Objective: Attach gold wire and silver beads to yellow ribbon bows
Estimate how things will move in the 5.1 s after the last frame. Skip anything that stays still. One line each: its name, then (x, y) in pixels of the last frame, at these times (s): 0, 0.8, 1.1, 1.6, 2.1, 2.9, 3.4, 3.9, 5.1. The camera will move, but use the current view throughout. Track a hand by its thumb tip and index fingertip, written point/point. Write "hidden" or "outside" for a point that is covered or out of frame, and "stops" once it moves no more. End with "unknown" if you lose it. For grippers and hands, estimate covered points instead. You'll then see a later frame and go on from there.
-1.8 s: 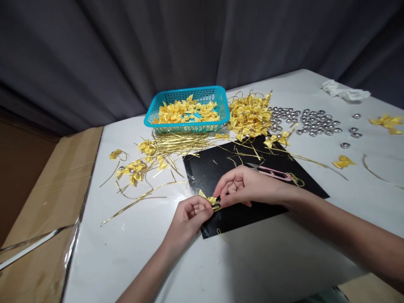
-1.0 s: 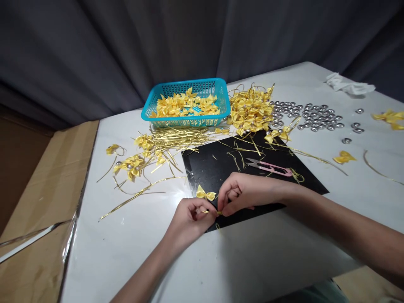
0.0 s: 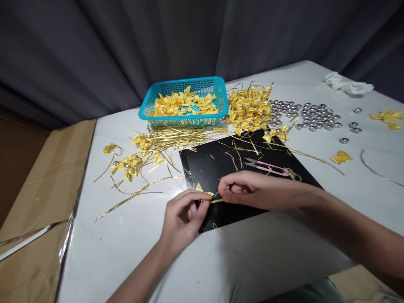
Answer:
yellow ribbon bow: (203, 191) (207, 197) (202, 199) (196, 201) (192, 195) (197, 197) (202, 191) (202, 193) (205, 199)
gold wire strand: (215, 200) (222, 225) (219, 200) (215, 209) (253, 169) hidden hidden (289, 186) hidden
pink thread snips: (268, 167) (268, 167) (268, 167) (262, 171) (241, 178) stops
left hand: (206, 202)/(209, 199) (207, 194)/(198, 192) (202, 193)/(200, 190) (191, 197)/(193, 194) (199, 196)/(197, 194) (206, 198)/(204, 196) (202, 192)/(204, 187) (204, 196)/(198, 197) (207, 206)/(203, 197)
right hand: (222, 201)/(231, 205) (233, 221)/(239, 224) (225, 200)/(232, 205) (226, 207)/(233, 212) (264, 167)/(270, 174) unknown

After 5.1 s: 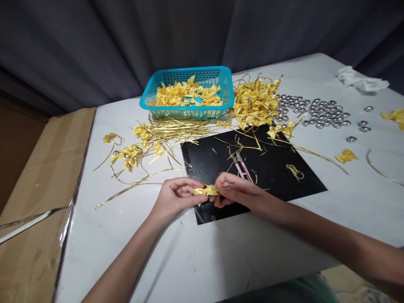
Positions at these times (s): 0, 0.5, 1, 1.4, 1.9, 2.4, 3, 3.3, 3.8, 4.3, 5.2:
gold wire strand: hidden (217, 187) (227, 162) (225, 191) (213, 200) (212, 203) hidden hidden hidden hidden (224, 188)
left hand: (208, 198)/(203, 190) (204, 192)/(199, 189) (204, 189)/(202, 187) (203, 187)/(201, 185) (207, 195)/(206, 193) (209, 198)/(205, 195) (210, 199)/(203, 195) (209, 203)/(203, 197) (206, 202)/(202, 197) (208, 194)/(204, 193) (211, 201)/(209, 197)
right hand: (219, 186)/(220, 194) (221, 183)/(223, 191) (232, 164)/(232, 171) (230, 188)/(237, 196) (215, 191)/(218, 197) (214, 192)/(216, 197) (212, 195)/(213, 199) (211, 196)/(211, 197) (211, 197)/(210, 200) (216, 198)/(218, 204) (224, 186)/(228, 191)

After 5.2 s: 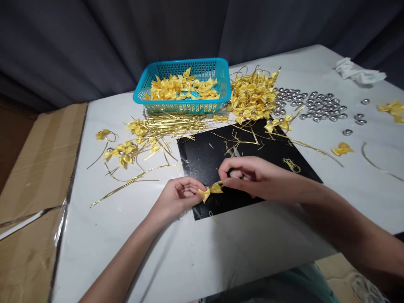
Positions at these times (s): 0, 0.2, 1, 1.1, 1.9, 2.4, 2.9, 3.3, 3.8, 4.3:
yellow ribbon bow: (210, 191) (209, 190) (204, 190) (204, 190) (204, 191) (203, 190) (202, 192) (202, 190) (203, 194) (202, 195)
gold wire strand: (221, 183) (224, 195) (216, 199) (216, 199) (214, 201) (213, 201) (211, 203) (212, 204) stops
left hand: (207, 197)/(206, 192) (208, 196)/(204, 193) (207, 198)/(208, 188) (207, 199)/(208, 187) (209, 199)/(206, 190) (209, 193)/(204, 191) (209, 197)/(203, 195) (209, 195)/(205, 190) (211, 198)/(205, 192) (210, 200)/(204, 208)
right hand: (220, 181)/(225, 186) (231, 195)/(236, 198) (214, 188)/(216, 195) (214, 187)/(216, 194) (213, 186)/(216, 192) (214, 189)/(216, 195) (213, 193)/(213, 194) (210, 192)/(214, 199) (212, 196)/(218, 204) (211, 197)/(217, 204)

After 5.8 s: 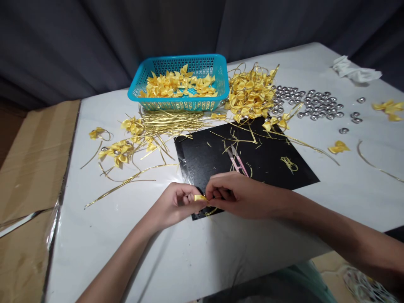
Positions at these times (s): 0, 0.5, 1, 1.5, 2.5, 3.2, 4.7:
right hand: (211, 203)/(215, 205) (216, 210)/(221, 214) (217, 207)/(221, 213) (213, 206)/(217, 209) (215, 206)/(220, 210) (213, 197)/(210, 199) (212, 198)/(209, 202)

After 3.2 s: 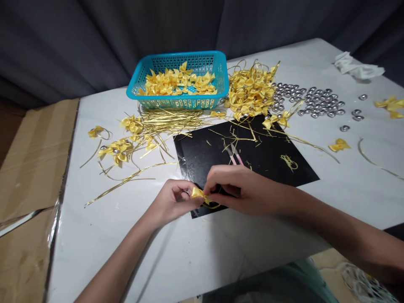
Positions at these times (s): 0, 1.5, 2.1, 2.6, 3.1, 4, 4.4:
yellow ribbon bow: (199, 195) (200, 195) (204, 199) (195, 177) (200, 186) stops
gold wire strand: (213, 205) (211, 204) (204, 211) (224, 200) (219, 201) (210, 203) (209, 198)
left hand: (204, 199)/(196, 205) (204, 200)/(198, 206) (210, 206)/(200, 213) (193, 175)/(195, 180) (204, 186)/(200, 190) (204, 194)/(195, 194) (201, 189)/(194, 189)
right hand: (212, 195)/(209, 197) (211, 197)/(208, 201) (218, 204)/(216, 211) (243, 205)/(248, 211) (209, 186)/(210, 192) (206, 195)/(209, 196) (209, 194)/(211, 194)

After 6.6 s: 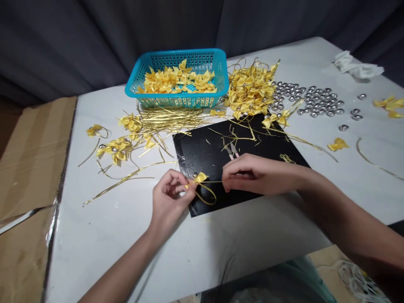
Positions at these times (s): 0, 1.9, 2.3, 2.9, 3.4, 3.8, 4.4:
gold wire strand: (206, 194) (200, 190) (202, 191) (206, 199) (208, 203) stops
left hand: (195, 183)/(185, 187) (193, 181)/(182, 185) (194, 182)/(183, 186) (198, 189)/(197, 187) (200, 191)/(199, 190) (204, 190)/(201, 190) (204, 193)/(199, 193)
right hand: (224, 185)/(229, 194) outside/(392, 167) unknown

